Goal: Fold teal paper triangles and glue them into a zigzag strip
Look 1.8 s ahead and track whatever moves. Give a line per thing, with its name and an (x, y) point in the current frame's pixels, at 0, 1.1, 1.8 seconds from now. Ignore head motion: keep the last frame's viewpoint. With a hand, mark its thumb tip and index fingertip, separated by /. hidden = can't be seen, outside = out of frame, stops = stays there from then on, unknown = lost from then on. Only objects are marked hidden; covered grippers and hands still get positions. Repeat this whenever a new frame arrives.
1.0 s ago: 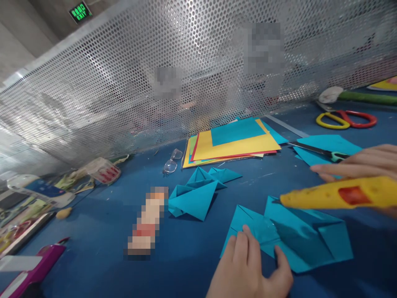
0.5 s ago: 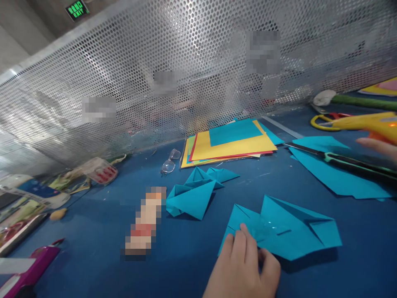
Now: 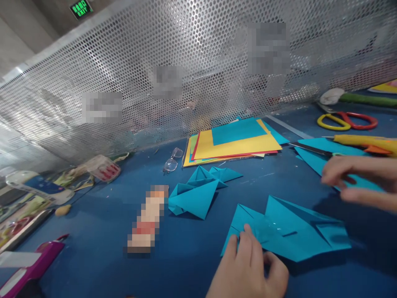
folded teal paper piece: (302, 229) (286, 218) (282, 218)
left hand: (277, 257)/(267, 261) (273, 263)/(266, 243) (275, 266)/(262, 242)
right hand: (342, 208)/(317, 194) (279, 232)/(274, 219) (272, 228)/(266, 216)

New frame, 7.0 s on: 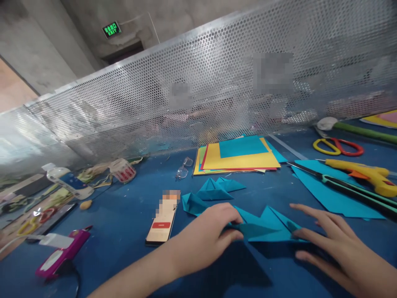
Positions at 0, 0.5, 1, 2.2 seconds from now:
folded teal paper piece: (270, 227) (276, 240) (272, 239) (267, 243)
left hand: (238, 235)/(240, 239) (253, 254)/(260, 244) (258, 268)/(260, 263) (250, 244)/(259, 240)
right hand: (296, 247)/(293, 241) (302, 256)/(288, 241) (279, 259)/(260, 244) unknown

